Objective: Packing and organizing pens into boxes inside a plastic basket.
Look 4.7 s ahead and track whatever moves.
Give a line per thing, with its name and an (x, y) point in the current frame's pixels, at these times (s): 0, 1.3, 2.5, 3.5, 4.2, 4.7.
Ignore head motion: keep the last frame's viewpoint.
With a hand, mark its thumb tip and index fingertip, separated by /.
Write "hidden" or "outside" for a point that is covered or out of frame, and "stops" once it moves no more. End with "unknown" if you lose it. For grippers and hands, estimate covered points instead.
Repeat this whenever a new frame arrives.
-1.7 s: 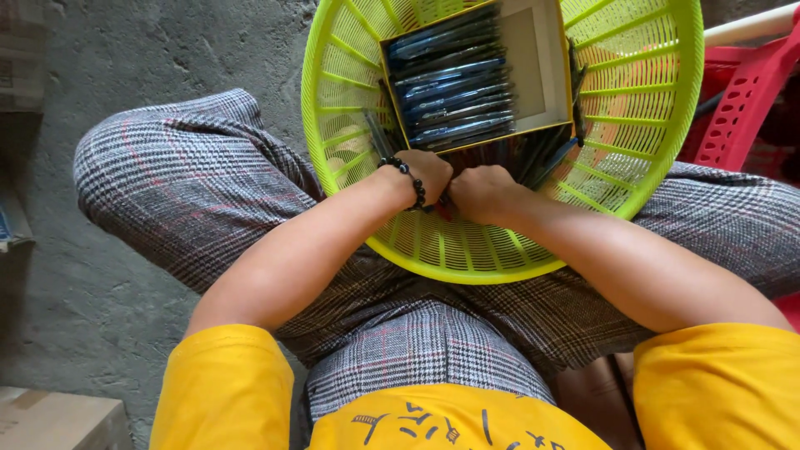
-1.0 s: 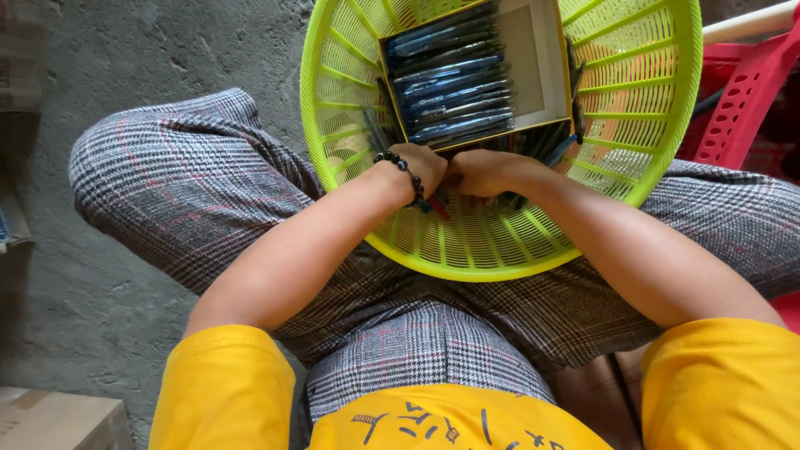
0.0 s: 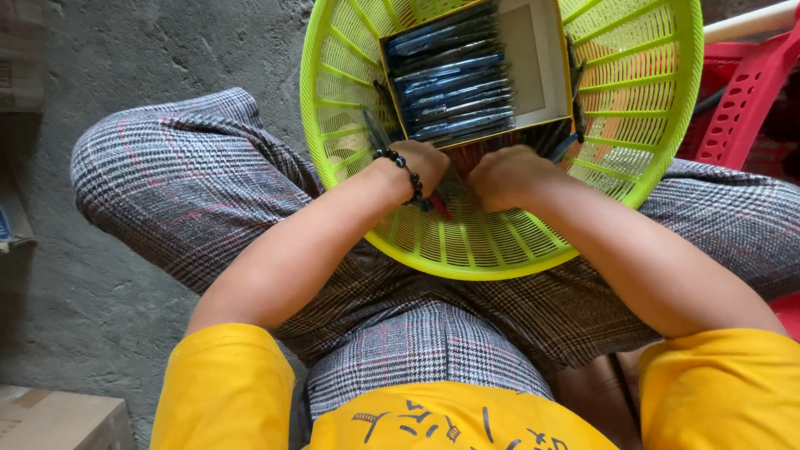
blue pen: hidden (475, 82) (471, 105) hidden hidden hidden
left hand: (425, 184)/(427, 175) (439, 90)/(436, 84) (422, 128)/(430, 123) (431, 192)/(427, 188) (427, 185)/(425, 181) (419, 193)/(415, 188)
right hand: (487, 210)/(488, 200) (515, 75)/(517, 62) (504, 117)/(513, 109) (451, 192)/(456, 190) (439, 197)/(438, 187) (448, 202)/(456, 197)

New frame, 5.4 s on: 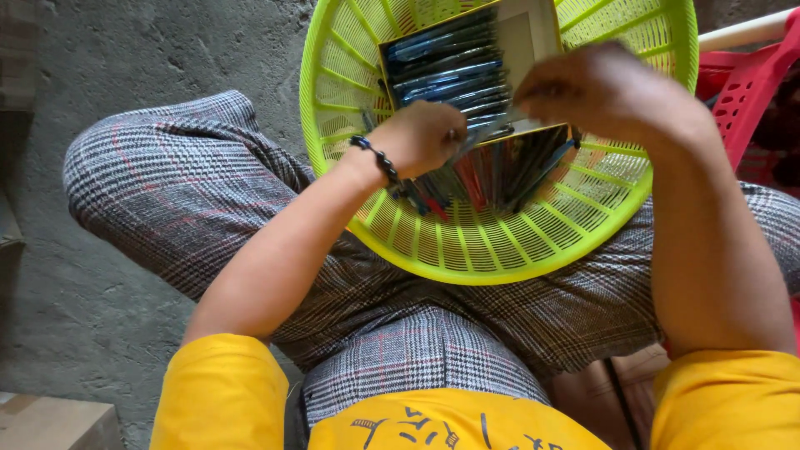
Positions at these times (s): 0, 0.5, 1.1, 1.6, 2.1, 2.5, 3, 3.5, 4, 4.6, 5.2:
blue pen: (482, 130) (449, 58) (465, 103) (467, 101) hidden hidden hidden hidden hidden hidden hidden
blue pen: hidden hidden hidden hidden hidden hidden hidden hidden hidden (450, 70) (467, 100)
left hand: (454, 147)/(456, 145) (472, 86)/(474, 68) (434, 134)/(428, 119) (417, 119)/(422, 120) (428, 187)/(431, 184) (435, 184)/(438, 172) (437, 182)/(435, 173) (436, 184)/(435, 178) (441, 192)/(455, 176) (474, 89)/(469, 75) (420, 100)/(423, 98)
right hand: (530, 110)/(527, 97) (489, 105)/(482, 86) (502, 113)/(499, 102) (500, 115)/(499, 97) (487, 190)/(464, 195) (477, 187)/(471, 203) (449, 186)/(458, 199) (445, 194)/(448, 204) (473, 200)/(474, 199) (493, 110)/(496, 91) (499, 95)/(500, 82)

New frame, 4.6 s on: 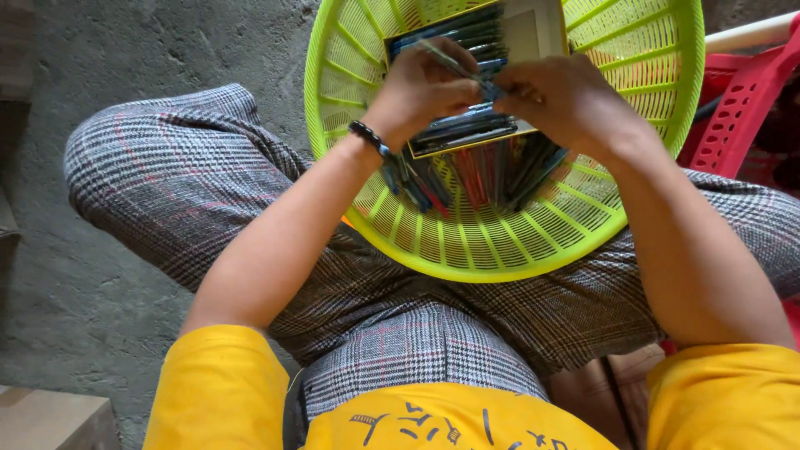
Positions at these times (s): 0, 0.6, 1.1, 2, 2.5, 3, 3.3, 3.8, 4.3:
blue pen: (455, 65) (471, 96) (470, 97) hidden hidden hidden hidden hidden hidden
blue pen: hidden hidden hidden hidden hidden (460, 182) (476, 97) (471, 58) (465, 83)
left hand: (479, 85)/(474, 70) (423, 95)/(426, 93) (411, 103)/(418, 97) (431, 179)/(427, 180) (419, 193)/(419, 187) (448, 174)/(464, 168) (475, 119)/(478, 104) (451, 46)/(445, 37) (418, 88)/(425, 81)
right hand: (498, 106)/(501, 87) (504, 92)/(505, 78) (510, 92)/(505, 81) (464, 191)/(456, 181) (444, 189)/(444, 198) (474, 197)/(483, 191) (528, 81)/(523, 77) (511, 65)/(516, 64) (500, 78)/(499, 70)

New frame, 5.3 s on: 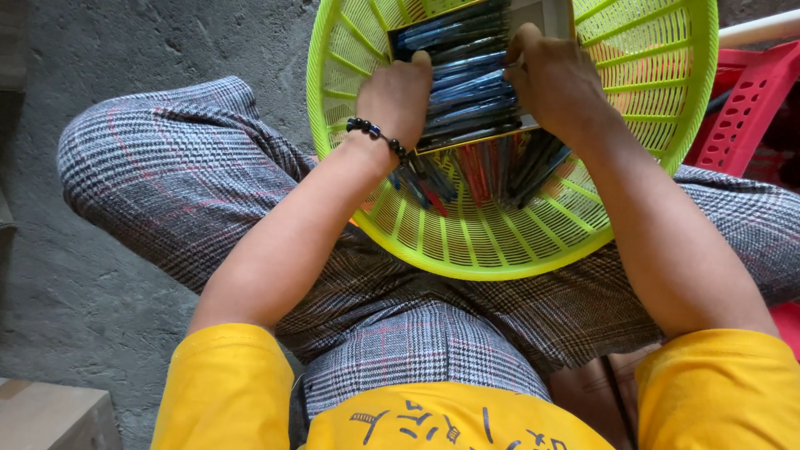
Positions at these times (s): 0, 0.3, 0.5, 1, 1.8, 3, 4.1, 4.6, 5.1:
left hand: (408, 84)/(411, 71) (406, 91)/(414, 77) (408, 92)/(414, 78) (413, 88)/(418, 76) (431, 181)/(428, 170) (432, 187)/(431, 184) (404, 48)/(409, 5) (396, 56)/(403, 21) (433, 151)/(431, 155)
right hand: (509, 70)/(517, 57) (508, 73)/(516, 55) (507, 73)/(516, 56) (506, 68)/(516, 55) (476, 195)/(449, 187) (447, 222)/(444, 207) (524, 15)/(520, 12) (513, 29)/(507, 10) (472, 178)/(469, 184)

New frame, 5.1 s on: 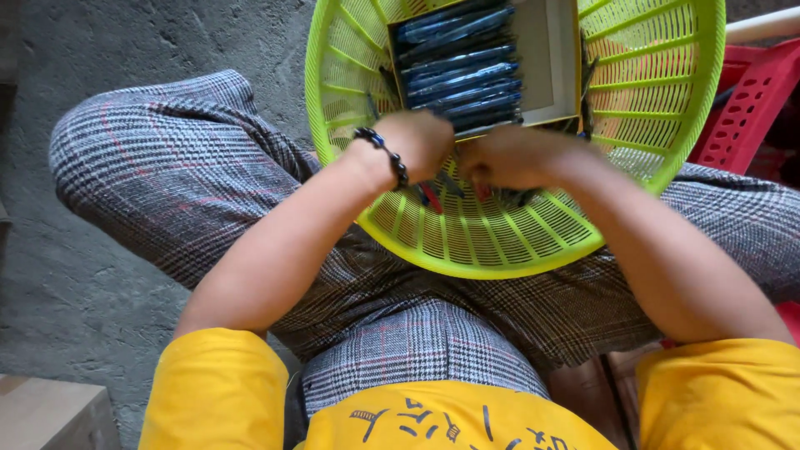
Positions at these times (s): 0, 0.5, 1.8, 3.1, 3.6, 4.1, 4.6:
blue pen: hidden hidden (508, 58) (468, 39) (471, 43) hidden hidden
left hand: (432, 149)/(430, 153) (430, 188)/(430, 166) (468, 81)/(458, 66) (406, 60)/(410, 53) (413, 63)/(416, 56) (418, 161)/(420, 159) (429, 184)/(425, 179)
right hand: (471, 177)/(469, 183) (456, 192)/(461, 194) (560, 46)/(562, 33) (524, 35)/(519, 14) (516, 47)/(517, 15) (468, 187)/(464, 187) (436, 204)/(444, 204)

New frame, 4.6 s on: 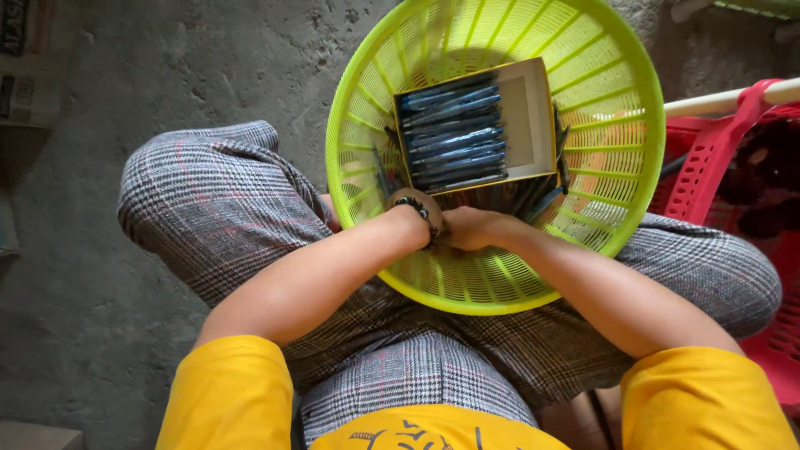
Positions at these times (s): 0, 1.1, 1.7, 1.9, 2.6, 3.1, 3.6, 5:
blue pen: hidden (509, 72) (485, 93) (476, 104) (476, 98) (470, 111) (467, 114) (464, 112)
left hand: (426, 225)/(422, 221) (456, 82)/(452, 71) (420, 83)/(424, 87) (426, 92)/(427, 94) (417, 98)/(420, 93) (423, 113)/(422, 114) (423, 117)/(425, 117) (412, 114)/(414, 120)
right hand: (432, 242)/(439, 243) (581, 67)/(572, 67) (540, 97)/(543, 81) (528, 106)/(531, 91) (531, 95)/(532, 85) (514, 107)/(514, 95) (509, 111)/(510, 98) (503, 110)/(503, 99)

